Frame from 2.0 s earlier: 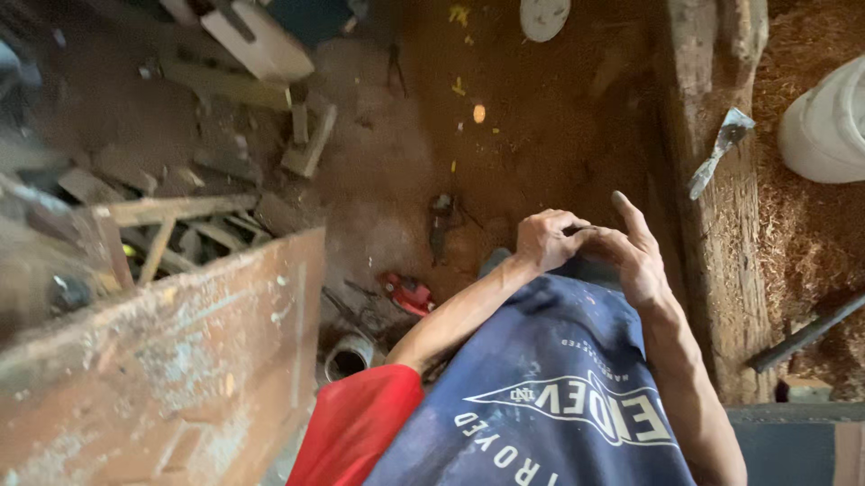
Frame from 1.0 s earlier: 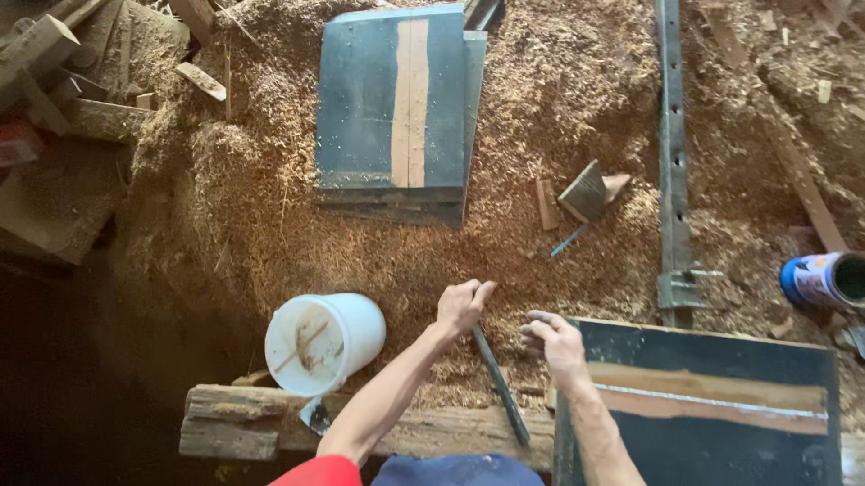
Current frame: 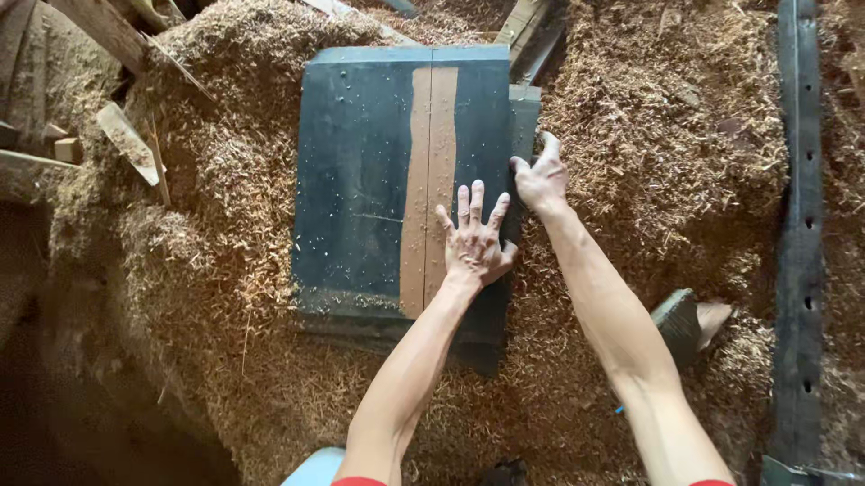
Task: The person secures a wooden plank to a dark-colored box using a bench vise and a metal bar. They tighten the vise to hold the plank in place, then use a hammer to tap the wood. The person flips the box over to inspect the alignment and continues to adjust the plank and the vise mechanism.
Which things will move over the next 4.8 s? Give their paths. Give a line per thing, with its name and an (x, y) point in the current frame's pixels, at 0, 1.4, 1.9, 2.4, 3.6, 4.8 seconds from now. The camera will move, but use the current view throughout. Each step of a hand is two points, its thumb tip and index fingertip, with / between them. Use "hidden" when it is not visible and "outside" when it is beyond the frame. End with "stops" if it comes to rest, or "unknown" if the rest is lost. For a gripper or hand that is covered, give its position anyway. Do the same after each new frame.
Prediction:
stacked dark panels with brown stripe: (406, 192) (427, 227) (434, 214) (463, 258) stops
long narrow wooden plank: (524, 22) (524, 22) outside outside (571, 59) hidden
left hand: (510, 243)/(505, 192) (510, 299)/(502, 294) (508, 298)/(500, 297) (505, 303)/(496, 302) (498, 325)/(490, 327) (482, 315)/(474, 321)
right hand: (515, 158)/(543, 135) (445, 67)/(467, 75) (438, 46)/(483, 40) (458, 35)/(495, 38) (561, 25)/(573, 4) unknown

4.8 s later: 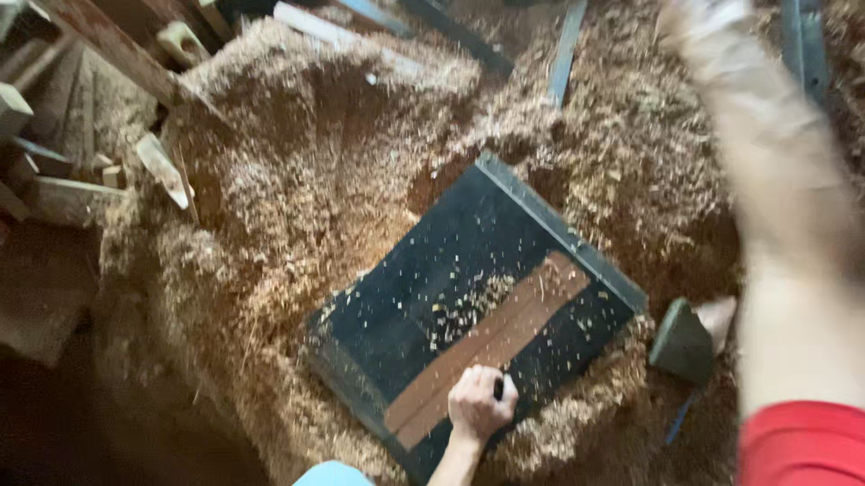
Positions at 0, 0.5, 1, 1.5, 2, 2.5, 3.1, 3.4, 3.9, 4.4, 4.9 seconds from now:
long narrow wooden plank: hidden (704, 180) (654, 154) stops
short wide wooden plank: hidden hidden (491, 18) (533, 55) outside outside outside outside outside outside outside
left hand: (507, 380)/(497, 387) (495, 390)/(485, 393) (504, 379)/(497, 386) (503, 391)/(495, 392) outside outside outside outside outside outside outside

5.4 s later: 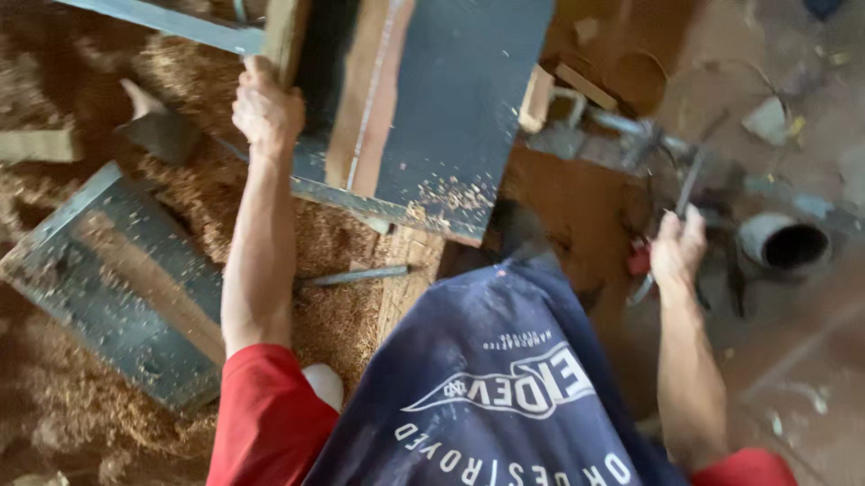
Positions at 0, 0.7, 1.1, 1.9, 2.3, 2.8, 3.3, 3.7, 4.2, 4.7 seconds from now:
dark panel with white glue line: (419, 88) (419, 88) (419, 88) (419, 88) (419, 88) (419, 88) (382, 95) (382, 67) (384, 56) (369, 57)
short wide wooden plank: (285, 34) (272, 31) (266, 30) (286, 62) (291, 69) (225, 127) (242, 186) stops
small wooden block: (535, 99) (535, 99) (510, 109) (486, 136) (469, 127) (481, 128) (480, 127) (482, 119) (486, 117) (465, 102)
metal vise handle bar: (676, 216) (664, 191) hidden hidden hidden hidden hidden hidden hidden hidden
left hand: (290, 95)/(259, 75) (274, 114)/(245, 91) (264, 109)/(246, 90) (286, 135)/(262, 110) (298, 139)/(275, 125) (256, 187)/(232, 185) (329, 197)/(273, 214) (418, 190)/(365, 207) (426, 190)/(381, 202) (432, 194)/(412, 199)
right hand: (670, 214)/(683, 200) (634, 217)/(664, 205) (521, 97)/(533, 83) (496, 161)/(516, 98) (488, 151)/(499, 80) (496, 146)/(515, 80) (489, 148)/(502, 74) (484, 138)/(496, 58) (490, 137)/(496, 56) (481, 134)/(472, 46)

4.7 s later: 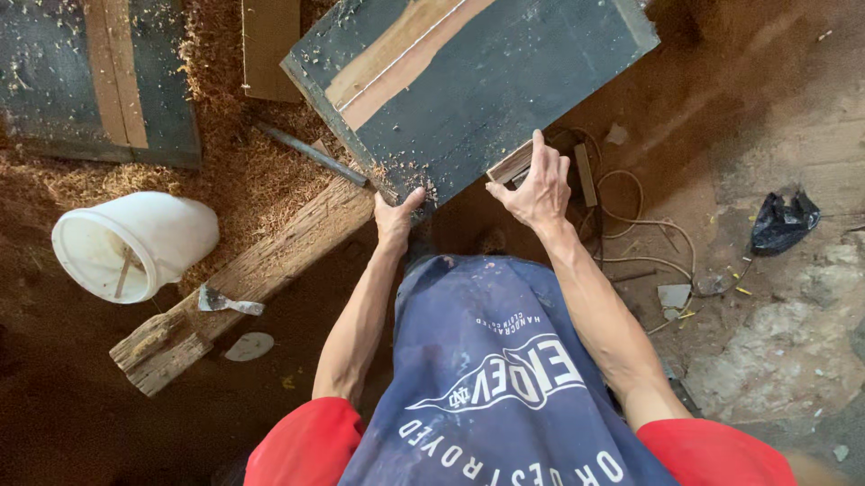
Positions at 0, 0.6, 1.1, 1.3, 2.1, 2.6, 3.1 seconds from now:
dark panel with white glue line: (473, 61) (469, 53) (485, 47) (482, 54) (474, 82) outside (196, 16)
small wooden block: (514, 163) (447, 143) (228, 165) stops
left hand: (421, 190)/(399, 178) (416, 200)/(404, 198) (410, 200)/(402, 197) (400, 191)/(400, 189) (365, 139)/(350, 154) (226, 136)/(242, 152) (183, 132)/(197, 168)
right hand: (492, 186)/(541, 130) (442, 154)/(481, 106) (398, 172)/(403, 134) (522, 155)/(527, 140) (569, 82)/(554, 90) outside outside

